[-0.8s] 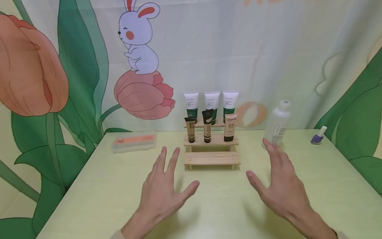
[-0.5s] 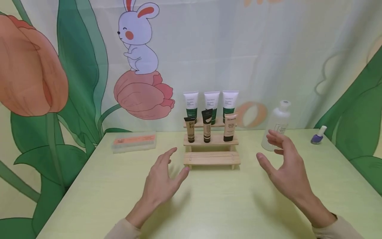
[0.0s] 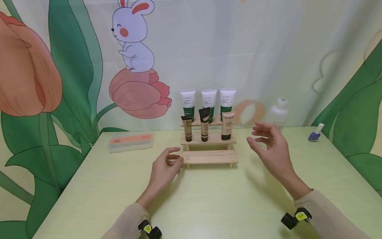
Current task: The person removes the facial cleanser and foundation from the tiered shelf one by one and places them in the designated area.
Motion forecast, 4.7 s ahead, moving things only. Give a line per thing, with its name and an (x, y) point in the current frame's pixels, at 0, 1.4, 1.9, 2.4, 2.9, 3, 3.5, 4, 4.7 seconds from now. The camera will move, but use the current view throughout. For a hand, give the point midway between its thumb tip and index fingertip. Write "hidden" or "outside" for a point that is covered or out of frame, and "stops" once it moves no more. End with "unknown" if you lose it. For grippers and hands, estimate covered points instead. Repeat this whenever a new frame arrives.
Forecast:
peach BB cream tube: (227, 125) (227, 125) (232, 122) (251, 114) (283, 112) (289, 111) (309, 120) (316, 137) (312, 153)
right hand: (247, 130) (225, 126) (230, 124) (247, 118) (276, 114) (281, 115) (299, 122) (307, 138) (302, 150)

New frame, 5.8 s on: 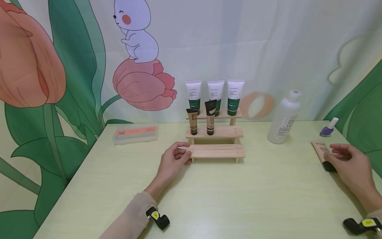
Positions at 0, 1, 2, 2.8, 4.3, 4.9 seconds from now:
black and beige foundation tube: (210, 118) (210, 118) (210, 118) (210, 118) (217, 113) (241, 109)
right hand: (317, 147) (301, 126) (242, 116) (217, 118) (215, 117) (235, 115)

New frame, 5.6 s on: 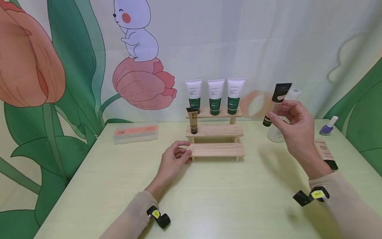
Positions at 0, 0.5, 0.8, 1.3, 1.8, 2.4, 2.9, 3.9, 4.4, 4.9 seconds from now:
black and beige foundation tube: (276, 104) (298, 103) (316, 105) (319, 120) (311, 140) (306, 149) (304, 149) (297, 154) stops
right hand: (266, 110) (287, 109) (303, 111) (305, 126) (300, 142) (296, 148) (295, 148) (297, 143) (292, 131) (267, 122)

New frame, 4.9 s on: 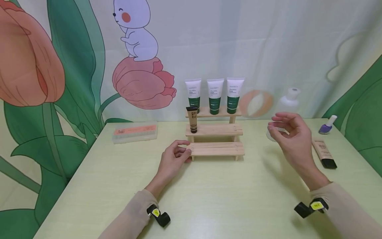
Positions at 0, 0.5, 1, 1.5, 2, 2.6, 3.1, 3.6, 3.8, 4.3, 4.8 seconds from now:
small tan foundation tube: (193, 119) (193, 119) (193, 119) (193, 119) (193, 119) (193, 119) (193, 120) (200, 118) (207, 116) (240, 105) (261, 108)
right hand: (266, 121) (242, 115) (227, 114) (214, 114) (203, 115) (195, 117) (193, 118) (199, 117) (207, 115) (236, 105) (256, 107)

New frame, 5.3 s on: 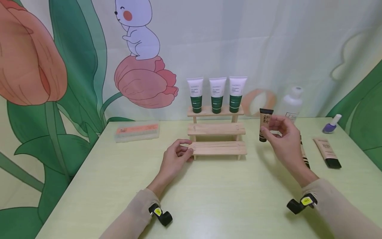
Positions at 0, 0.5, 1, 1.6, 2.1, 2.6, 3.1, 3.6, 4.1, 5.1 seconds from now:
small tan foundation tube: (264, 125) (261, 139) (260, 144) (260, 147) stops
white and green cleanser tube: (236, 94) (236, 94) (236, 94) (236, 94) (236, 94) (236, 94) (236, 94) (236, 94) (236, 94) (278, 87)
right hand: (259, 123) (256, 135) (254, 139) (256, 133) (253, 111) (245, 100) (239, 97) (234, 98) (234, 98) (271, 93)

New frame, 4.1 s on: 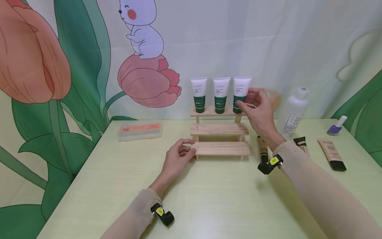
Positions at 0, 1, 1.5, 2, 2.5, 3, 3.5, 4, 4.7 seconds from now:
white and green cleanser tube: (240, 94) (283, 87) (319, 90) (341, 108) (354, 135) (359, 167) (360, 185) hidden hidden
right hand: (238, 98) (276, 93) (308, 98) (328, 113) (341, 136) (346, 165) (349, 180) unknown

